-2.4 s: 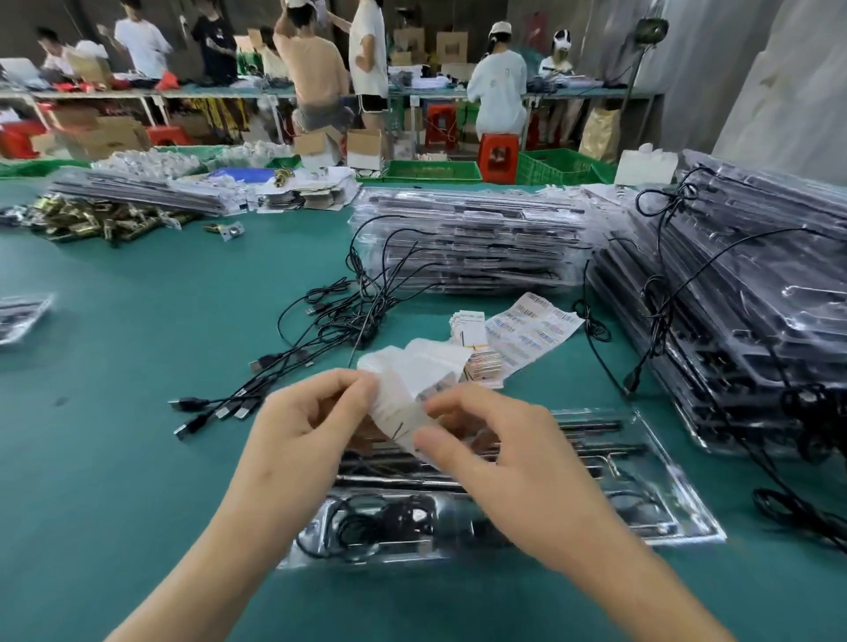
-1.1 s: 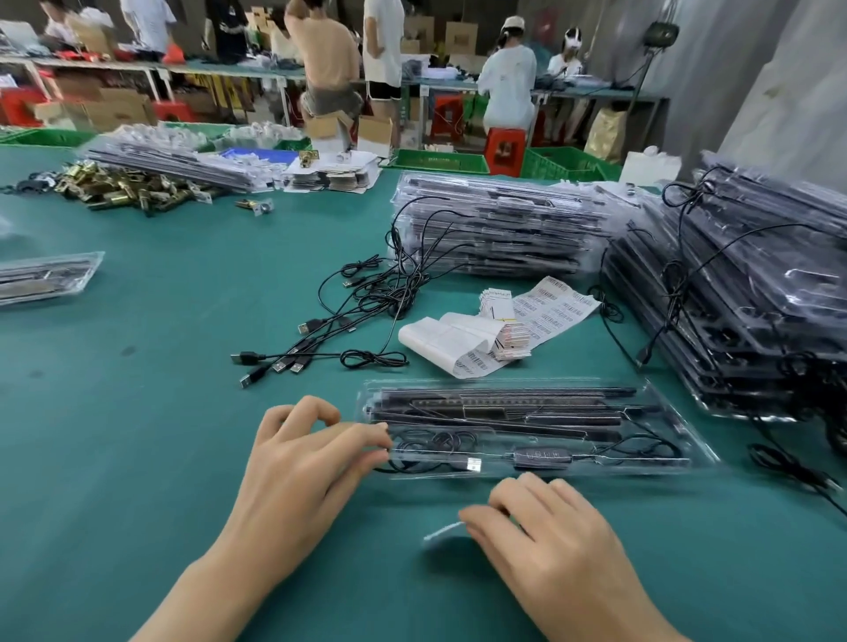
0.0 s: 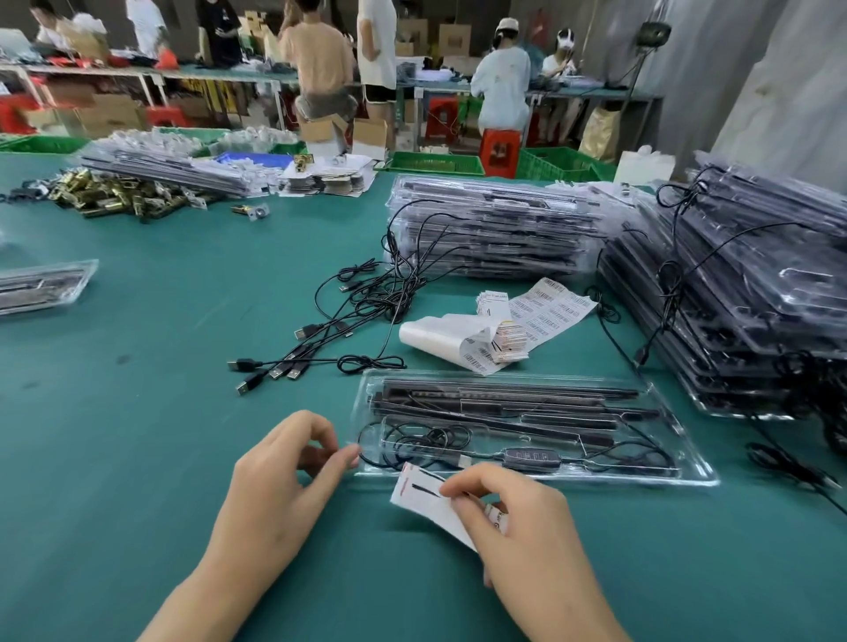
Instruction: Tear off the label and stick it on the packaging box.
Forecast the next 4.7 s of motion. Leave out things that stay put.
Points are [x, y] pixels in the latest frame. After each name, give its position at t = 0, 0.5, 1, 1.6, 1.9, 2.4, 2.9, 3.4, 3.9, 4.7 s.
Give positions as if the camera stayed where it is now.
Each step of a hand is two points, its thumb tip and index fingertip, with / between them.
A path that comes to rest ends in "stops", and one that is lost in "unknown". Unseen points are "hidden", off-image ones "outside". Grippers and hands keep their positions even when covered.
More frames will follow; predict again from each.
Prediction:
small white instruction card: [443, 504] [440, 464] [433, 454] [431, 449] [434, 449] [428, 445] [435, 439] [439, 429] [440, 431] [436, 441]
left hand: [354, 451]/[329, 454] [358, 467]/[369, 446] [351, 474]/[369, 444] [360, 480]/[379, 431] [364, 480]/[379, 428] [368, 482]/[380, 428] [369, 494]/[381, 440] [375, 493]/[382, 433] [377, 477]/[386, 444] [379, 461]/[387, 454]
right hand: [452, 496]/[435, 481] [439, 493]/[458, 477] [426, 507]/[443, 485] [457, 473]/[449, 461] [452, 474]/[451, 463] [460, 465]/[455, 453] [454, 511]/[459, 452] [425, 466]/[448, 397] [416, 479]/[431, 407] [432, 462]/[435, 448]

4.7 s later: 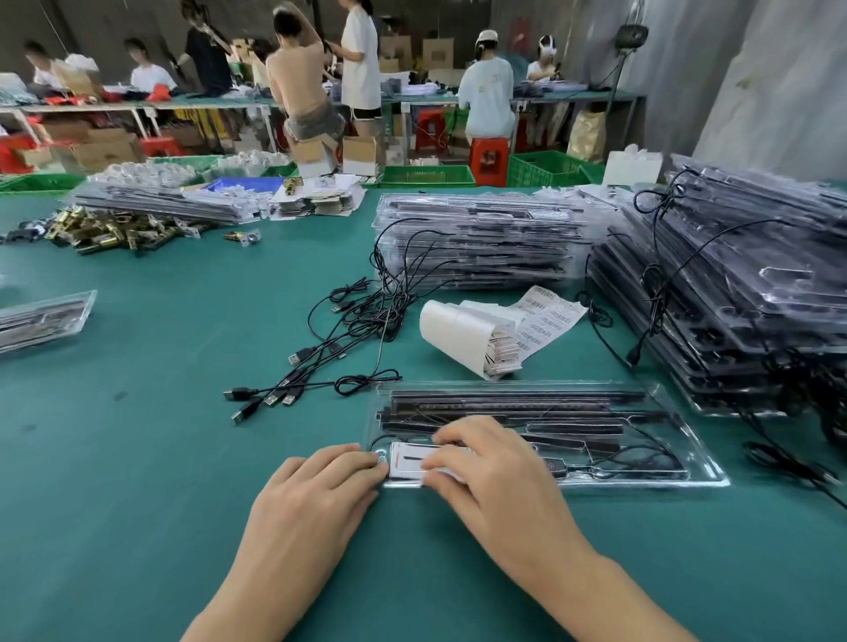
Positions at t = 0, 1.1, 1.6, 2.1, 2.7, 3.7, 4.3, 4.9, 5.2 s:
clear blister pack with black grow light: [540, 434] [546, 436] [545, 437] [543, 442] [550, 438] [507, 519] [494, 518] [498, 522] [502, 525]
small white instruction card: [429, 461] [429, 460] [432, 458] [439, 477] hidden [399, 481] [391, 478] [395, 480] [403, 486]
left hand: [373, 484]/[382, 476] [373, 466]/[361, 499] [380, 455]/[362, 471] [376, 473]/[356, 446] [403, 352]/[410, 317] [341, 468]/[338, 505] [324, 518]/[332, 484] [323, 514]/[333, 493] [332, 527]/[339, 501]
right hand: [426, 482]/[428, 468] [414, 499]/[402, 459] [413, 499]/[392, 462] [466, 525]/[442, 456] [452, 373]/[458, 377] [524, 430]/[538, 437] [509, 422]/[517, 417] [514, 428]/[521, 424] [518, 427]/[522, 424]

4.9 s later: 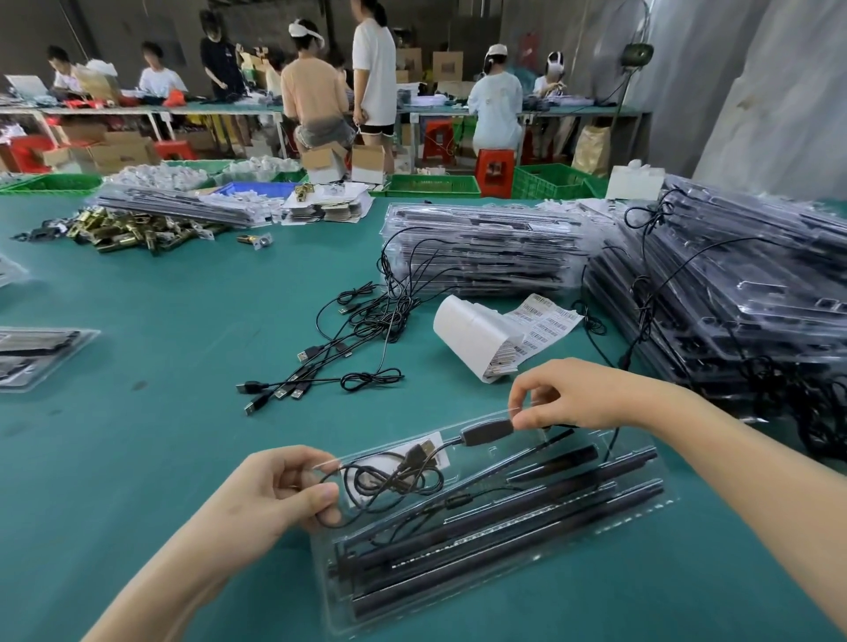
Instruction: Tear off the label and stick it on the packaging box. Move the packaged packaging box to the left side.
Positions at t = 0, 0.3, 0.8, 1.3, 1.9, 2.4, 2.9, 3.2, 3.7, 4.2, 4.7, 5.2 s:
clear blister pack with black grow light: [490, 511] [494, 513] [493, 474] [395, 392] [474, 499] [454, 487] [469, 482] stops
small white instruction card: [396, 467] [403, 472] [425, 485] [394, 472] hidden hidden hidden hidden hidden hidden hidden hidden
white strip of barcode labels: [502, 336] [502, 336] [502, 336] [502, 336] [502, 336] [502, 336] [502, 336] [502, 336] [502, 336] [473, 358] [444, 364] [431, 368]
left hand: [329, 496]/[338, 478] [337, 506]/[344, 485] [423, 561]/[438, 488] [435, 510]/[423, 458] [493, 540]/[504, 522] [460, 507]/[465, 474] [454, 523]/[449, 488] [493, 446]/[484, 387] [508, 343]/[464, 255] [408, 368]/[409, 339] [324, 338]/[350, 365] [347, 387]/[343, 343]
right hand: [507, 423]/[514, 420] [511, 422]/[514, 420] [471, 370]/[464, 354] [434, 348]/[457, 300] [527, 455]/[523, 435] [483, 471]/[474, 418] [468, 495]/[472, 427] [474, 496]/[485, 453] [469, 504]/[478, 466] [492, 399]/[492, 411] [380, 416]/[361, 385] [344, 384]/[340, 363]

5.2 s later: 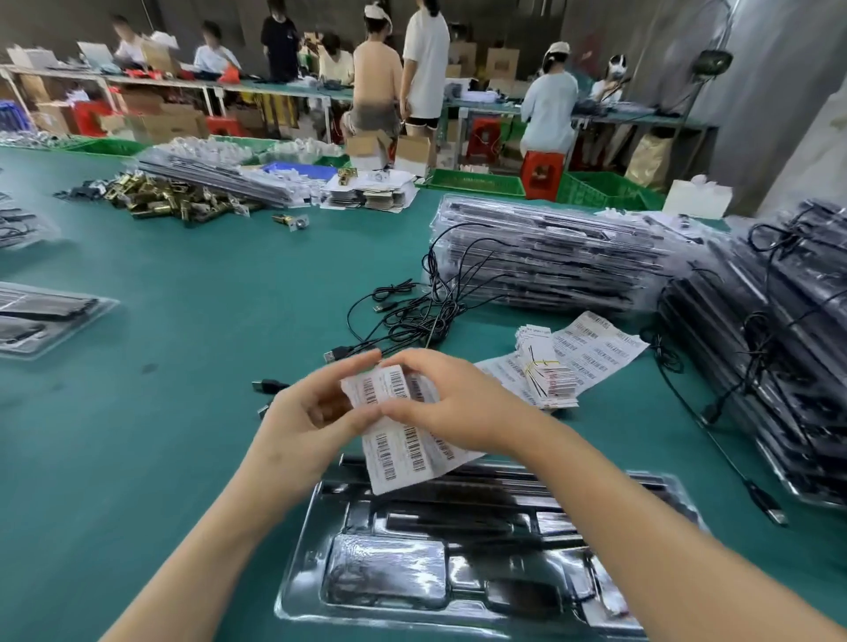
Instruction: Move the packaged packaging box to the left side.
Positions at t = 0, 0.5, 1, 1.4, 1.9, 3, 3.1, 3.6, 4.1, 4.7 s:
white strip of barcode labels: [483, 397] [487, 405] [493, 395] [493, 390] [492, 391] [538, 381] stops
small barcode sticker: hidden [423, 401] [418, 402] [417, 401] [412, 401] [418, 401] [420, 409] [426, 529] [382, 560] [377, 565]
left hand: [380, 409]/[380, 354] [391, 406]/[391, 385] [403, 408]/[401, 385] [398, 405]/[399, 397] [387, 403]/[391, 404] [403, 407]/[411, 400] [410, 421]/[421, 418] [394, 519]/[397, 509] [360, 544]/[351, 545] [364, 547]/[360, 555]
right hand: [377, 404]/[373, 376] [408, 403]/[404, 405] [407, 394]/[401, 403] [404, 396]/[401, 403] [403, 397]/[405, 409] [417, 417]/[443, 411] [424, 430]/[444, 432] [441, 524]/[448, 532] [412, 540]/[422, 573] [387, 617]/[384, 591]

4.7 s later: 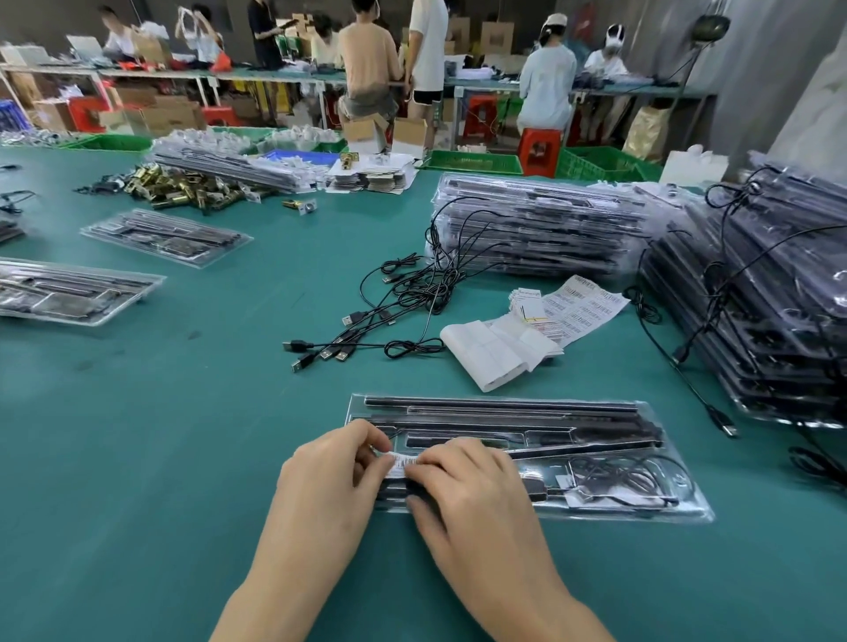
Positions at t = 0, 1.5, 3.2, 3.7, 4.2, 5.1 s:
clear blister pack with black grow light: [519, 457] [510, 457] [544, 448] [407, 392] [245, 272] [365, 274]
small barcode sticker: [402, 466] [405, 469] [438, 478] [352, 433] [268, 295] [386, 281]
left hand: [391, 455]/[389, 457] [386, 497]/[385, 447] [415, 549]/[413, 450] unknown
right hand: [412, 502]/[409, 484] [561, 550]/[555, 480] [660, 500]/[614, 425] [561, 371]/[529, 312] [539, 425]/[530, 372] [541, 420]/[536, 385]

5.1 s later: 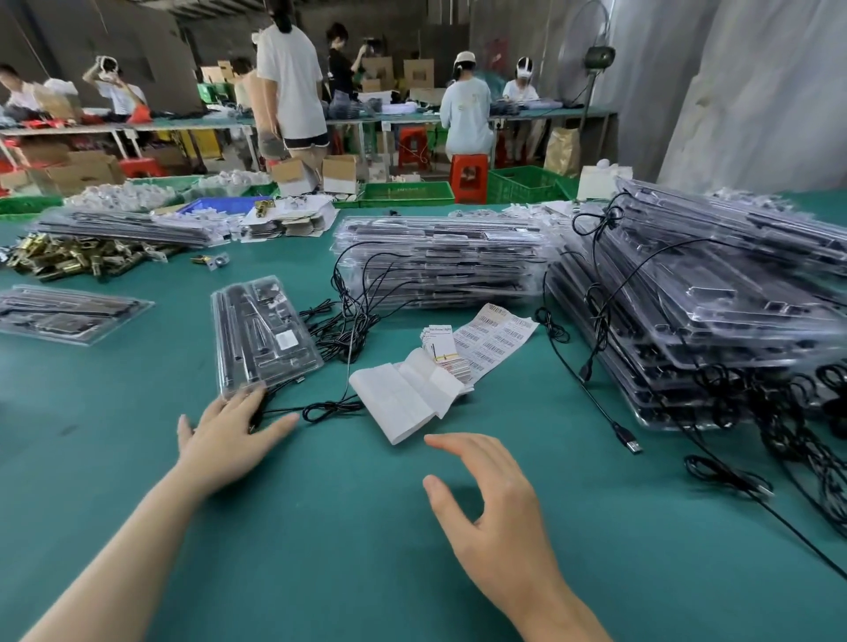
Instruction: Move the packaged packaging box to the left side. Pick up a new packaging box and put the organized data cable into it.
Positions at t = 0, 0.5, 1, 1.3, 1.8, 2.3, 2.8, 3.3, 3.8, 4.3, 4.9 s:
clear blister pack with black grow light: [262, 335] [212, 322] [188, 345] stops
small barcode sticker: [286, 339] [227, 323] [190, 372] stops
clear blister pack with loose USB cable: hidden hidden hidden [438, 229] [438, 229] [446, 226] [433, 216] [404, 103] [429, 177] [531, 526] [495, 516]
left hand: [294, 410]/[265, 385] [201, 350]/[202, 359] [178, 394]/[118, 399] [301, 354]/[296, 344] [412, 257]/[404, 217] [435, 249]/[434, 230] [420, 240]/[425, 217] [360, 138]/[367, 101] [310, 249]/[337, 192] outside/[480, 595] [407, 631]/[433, 561]
right hand: [433, 478]/[426, 440] [432, 479]/[425, 443] [429, 476]/[424, 440] [441, 469]/[444, 473] [436, 452]/[441, 459] [423, 457]/[434, 461] [424, 461]/[432, 464] [426, 457]/[433, 461] [420, 482]/[439, 385] [516, 578]/[476, 562] [494, 584]/[497, 578]

